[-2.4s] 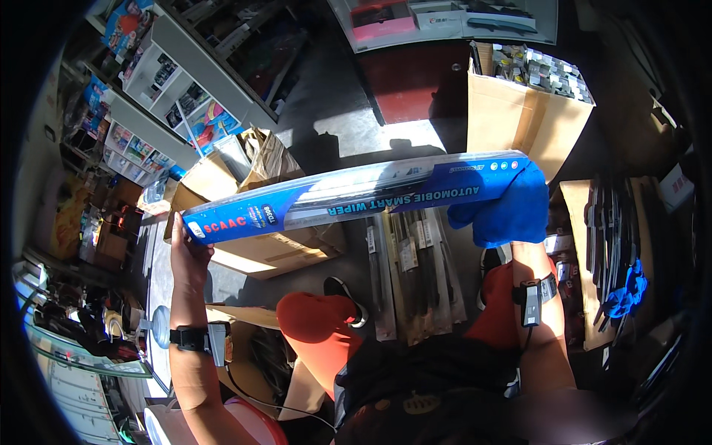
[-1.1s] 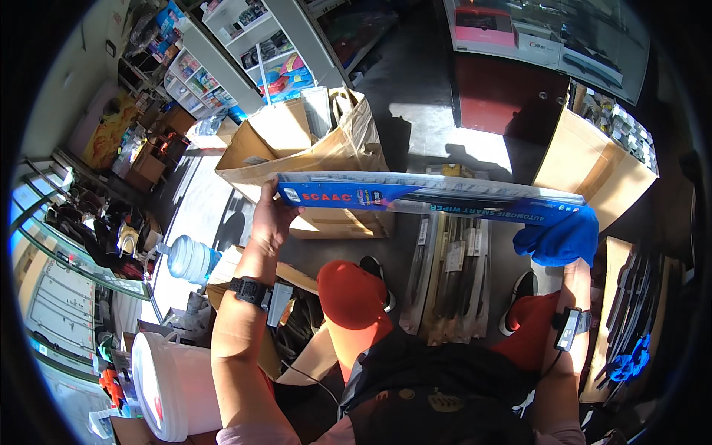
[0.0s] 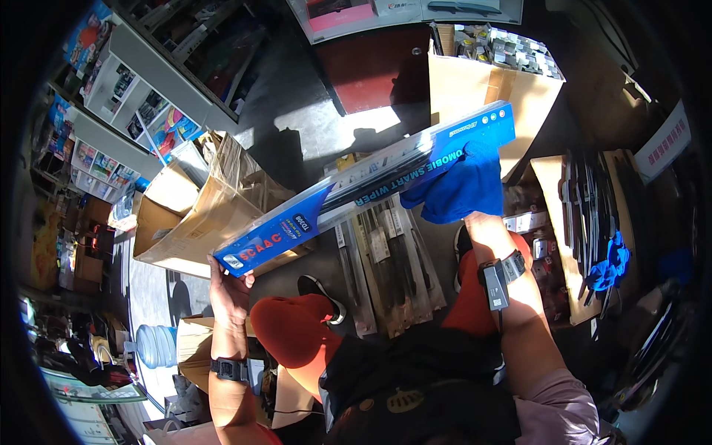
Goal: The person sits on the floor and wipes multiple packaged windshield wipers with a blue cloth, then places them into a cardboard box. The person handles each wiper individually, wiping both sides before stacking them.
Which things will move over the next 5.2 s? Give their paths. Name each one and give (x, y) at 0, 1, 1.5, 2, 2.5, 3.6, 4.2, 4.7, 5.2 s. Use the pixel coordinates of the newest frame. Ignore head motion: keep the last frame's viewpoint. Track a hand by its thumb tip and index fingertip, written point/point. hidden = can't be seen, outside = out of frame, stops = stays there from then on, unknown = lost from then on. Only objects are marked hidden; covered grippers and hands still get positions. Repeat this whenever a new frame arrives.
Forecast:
blue SCAAC wiper package: (369, 185) (417, 149) (327, 163) (319, 165) (290, 177) (319, 195) (304, 185) (329, 169) (407, 174)
blue cleaning cloth: (462, 187) (418, 217) (397, 244) (403, 259) (403, 275) (407, 257) (423, 258) (389, 257) (419, 179)
left hand: (209, 255)/(230, 250) (315, 260)/(330, 250) (337, 210)/(344, 194) (320, 199)/(336, 190) (286, 196)/(305, 185) (301, 192)/(314, 192) (296, 189)/(325, 185) (335, 211)/(341, 194) (408, 288)/(387, 233)
right hand: (423, 198)/(431, 176) (389, 213)/(392, 201) (374, 241)/(382, 234) (376, 272)/(368, 261) (378, 282)/(375, 273) (371, 267)/(372, 237) (399, 252)/(398, 234) (358, 248)/(363, 214) (405, 145)/(408, 144)

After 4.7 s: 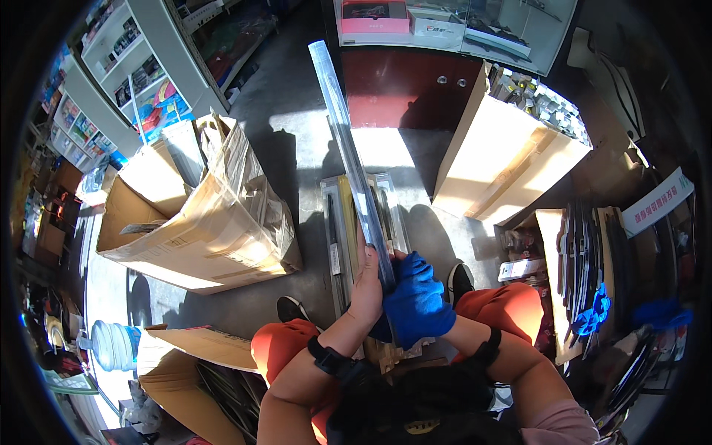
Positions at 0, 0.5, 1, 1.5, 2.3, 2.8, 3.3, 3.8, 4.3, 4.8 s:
blue SCAAC wiper package: (362, 195) (450, 218) (473, 249) (466, 249) (460, 251) (457, 253) (456, 255) (438, 245) (436, 248) (433, 230)
blue cleaning cloth: (415, 303) (467, 227) (547, 225) (544, 226) (543, 224) (539, 220) (540, 221) (532, 224) (528, 215) (534, 222)
left hand: (367, 246)/(367, 225) (426, 333)/(413, 275) (394, 321)/(416, 288) (384, 303)/(410, 279) (383, 300)/(412, 278) (385, 298)/(414, 278) (386, 301)/(395, 261) (386, 296)/(385, 255) (392, 296)/(388, 253) (390, 267)/(401, 271)
right hand: (381, 289)/(390, 251) (462, 190)/(460, 187) (581, 190)/(558, 176) (576, 229)/(556, 219) (564, 277)/(547, 270) (560, 279)/(543, 275) (554, 271)/(537, 270) (537, 227)/(521, 230) (526, 194)/(512, 199) (526, 210)/(515, 213)

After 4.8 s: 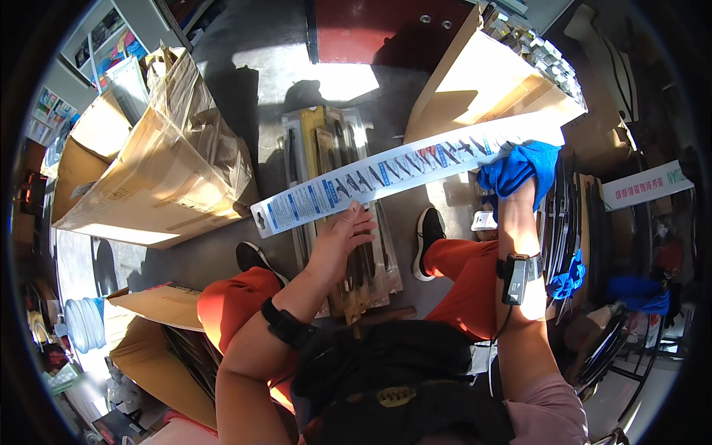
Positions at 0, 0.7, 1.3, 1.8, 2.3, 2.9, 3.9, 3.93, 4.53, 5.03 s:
blue SCAAC wiper package: (406, 166) (317, 152) (330, 169) (324, 155) (324, 151) (329, 153) (330, 156) (329, 157) (336, 158) (340, 164)
blue cleaning cloth: (521, 171) (497, 228) (437, 245) (403, 250) (402, 246) (401, 249) (396, 250) (395, 250) (396, 252) (393, 255)
left hand: (354, 206)/(368, 211) (282, 142)/(289, 143) (312, 150)/(317, 149) (308, 155)/(317, 149) (310, 159)/(318, 152) (318, 163)/(327, 155) (319, 165)/(329, 160) (318, 166)/(328, 160) (320, 164)/(332, 165) (315, 164)/(334, 166)
right hand: (513, 156)/(500, 158) (471, 175)/(466, 170) (425, 251)/(421, 226) (371, 233)/(372, 222) (377, 219)/(388, 220) (378, 226)/(380, 222) (372, 217)/(380, 218) (372, 215)/(380, 217) (369, 222)/(381, 215) (366, 222)/(374, 212)

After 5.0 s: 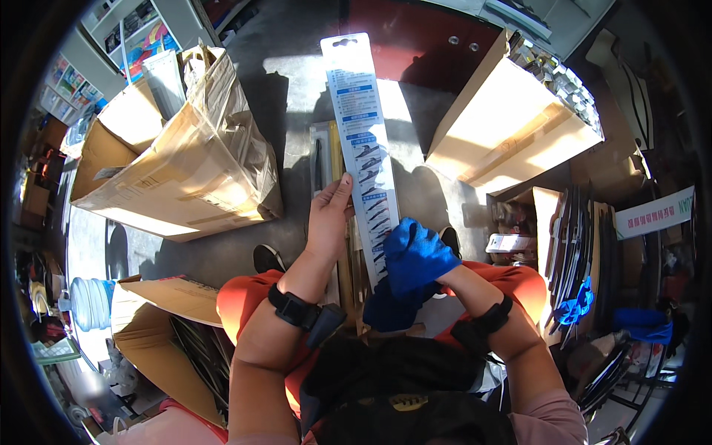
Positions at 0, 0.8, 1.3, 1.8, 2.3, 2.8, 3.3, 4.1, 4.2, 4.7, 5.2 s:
blue SCAAC wiper package: (369, 178) (344, 184) (411, 207) (424, 203) (426, 199) (425, 199) (462, 183) (508, 365) (507, 365) (540, 306) (603, 397)
blue cleaning cloth: (412, 269) (403, 281) (474, 157) (490, 178) (501, 178) (497, 182) (520, 199) (556, 395) (545, 395) (526, 416) (535, 442)
left hand: (346, 176)/(363, 179) (320, 169)/(360, 171) (401, 232)/(407, 225) (412, 249)/(390, 196) (413, 253)/(383, 206) (387, 212)/(392, 216) (351, 212)/(339, 224) (370, 265)/(366, 246) (395, 267)/(390, 242) (501, 230)/(515, 204) (296, 186)/(297, 180)
right hand: (389, 235)/(398, 227) (372, 270)/(370, 237) (452, 143)/(455, 131) (479, 142)/(484, 130) (512, 147)/(510, 133) (512, 155)/(512, 143) (523, 272)/(526, 257) (577, 373)/(570, 353) (558, 379)/(561, 362) (550, 410)/(549, 399) outside/(557, 439)

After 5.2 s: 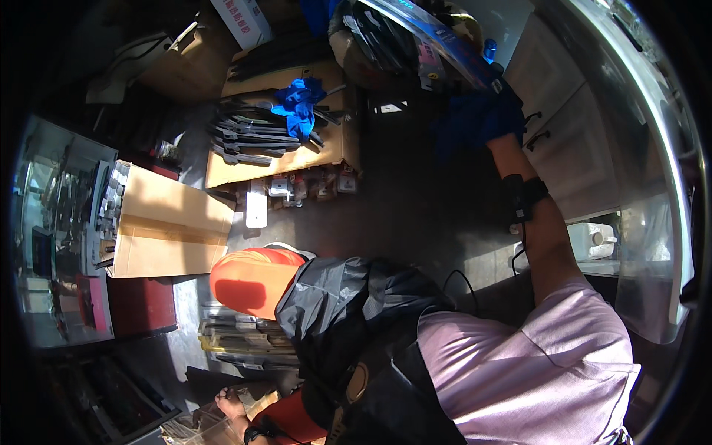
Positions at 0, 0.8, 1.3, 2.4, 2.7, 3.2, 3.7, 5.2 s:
blue cleaning cloth: (481, 120) (448, 115) (410, 100) (418, 136) (442, 107) (447, 97) (474, 90) (249, 169)
pink and grey wiper box: (428, 58) (428, 58) (428, 58) (428, 58) (428, 58) (428, 58) (437, 27) (165, 320)
left hand: (232, 389)/(228, 388) (243, 395)/(242, 393) (242, 393)/(242, 391) (245, 392)/(244, 390) (244, 389)/(243, 387) (236, 367)/(234, 365) (228, 361)/(222, 358) (232, 395)/(209, 367)
right hand: (490, 83)/(478, 80) (461, 78)/(445, 74) (420, 74)/(396, 66) (428, 100)/(407, 97) (430, 86)/(431, 82) (437, 82)/(438, 72) (453, 84)/(454, 71) (228, 182)/(235, 167)

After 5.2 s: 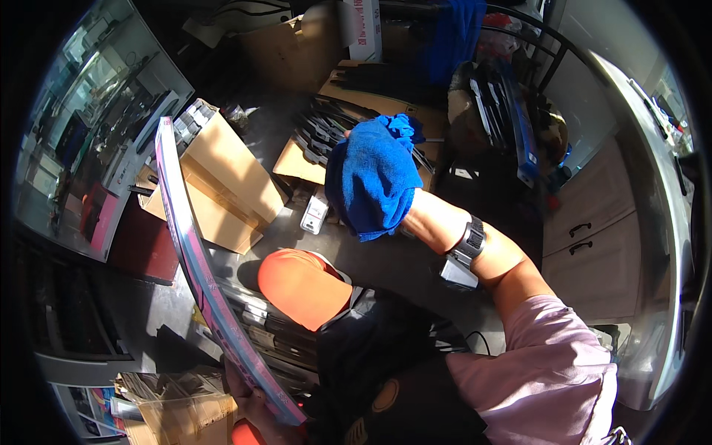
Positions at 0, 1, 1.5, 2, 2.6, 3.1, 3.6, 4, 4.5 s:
blue cleaning cloth: (370, 180) (407, 164) stops
pink and grey wiper box: (206, 284) (234, 259) (292, 264) (301, 269) (300, 263) (290, 249) (291, 239) (311, 236) (303, 231)
left hand: (256, 389)/(228, 348) (286, 344)/(261, 309) (313, 367)/(297, 351) (295, 365)/(275, 352) (313, 368)/(302, 355) (337, 373)/(338, 367) (348, 373)/(338, 362) (336, 361)/(326, 323) (331, 357)/(306, 327)
right hand: (343, 182)/(354, 172) (324, 208)/(304, 208) (294, 216)/(288, 237) (302, 216)/(297, 233) (306, 220)/(293, 244) (307, 243)/(286, 261) (312, 250)/(285, 265) (324, 250)/(302, 241) (529, 145)/(531, 150)

